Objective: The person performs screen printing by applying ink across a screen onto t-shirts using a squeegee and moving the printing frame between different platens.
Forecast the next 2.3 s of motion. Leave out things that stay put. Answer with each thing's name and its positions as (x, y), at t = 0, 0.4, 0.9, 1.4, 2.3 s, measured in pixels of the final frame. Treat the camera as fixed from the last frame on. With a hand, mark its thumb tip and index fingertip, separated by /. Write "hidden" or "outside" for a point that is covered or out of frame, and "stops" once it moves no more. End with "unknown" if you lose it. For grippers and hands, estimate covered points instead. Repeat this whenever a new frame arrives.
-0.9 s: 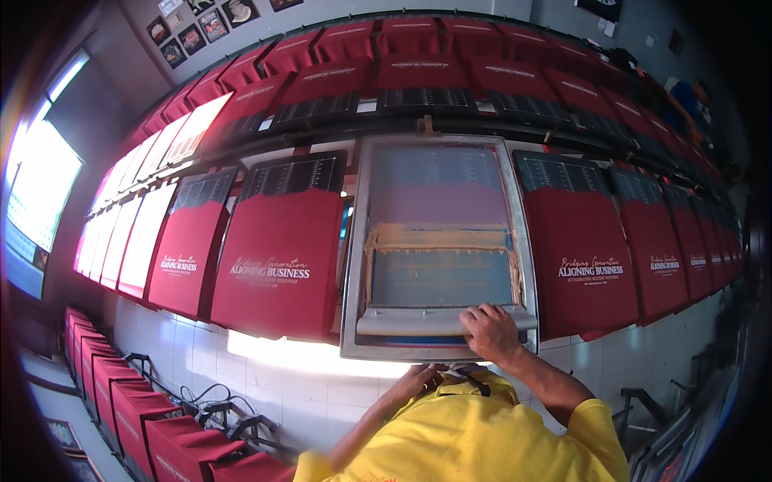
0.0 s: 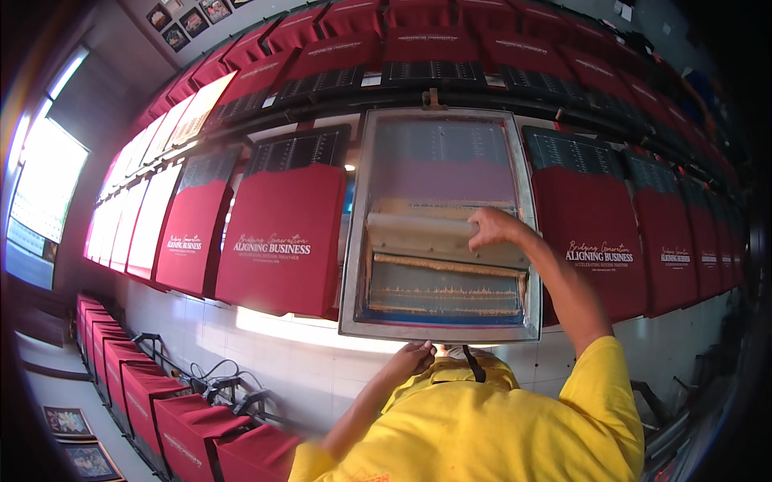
long gray squeegee: (444, 236) (445, 303) (444, 300) (440, 286) (439, 319)
left hand: (429, 341)/(434, 354) (392, 328)/(392, 299) (375, 303)/(382, 290) (372, 287)/(380, 272) (369, 320)/(380, 303)
right hand: (475, 246)/(477, 237) (470, 315)/(467, 296) (513, 313)/(509, 304) (506, 293)/(503, 285) (501, 327)/(501, 313)

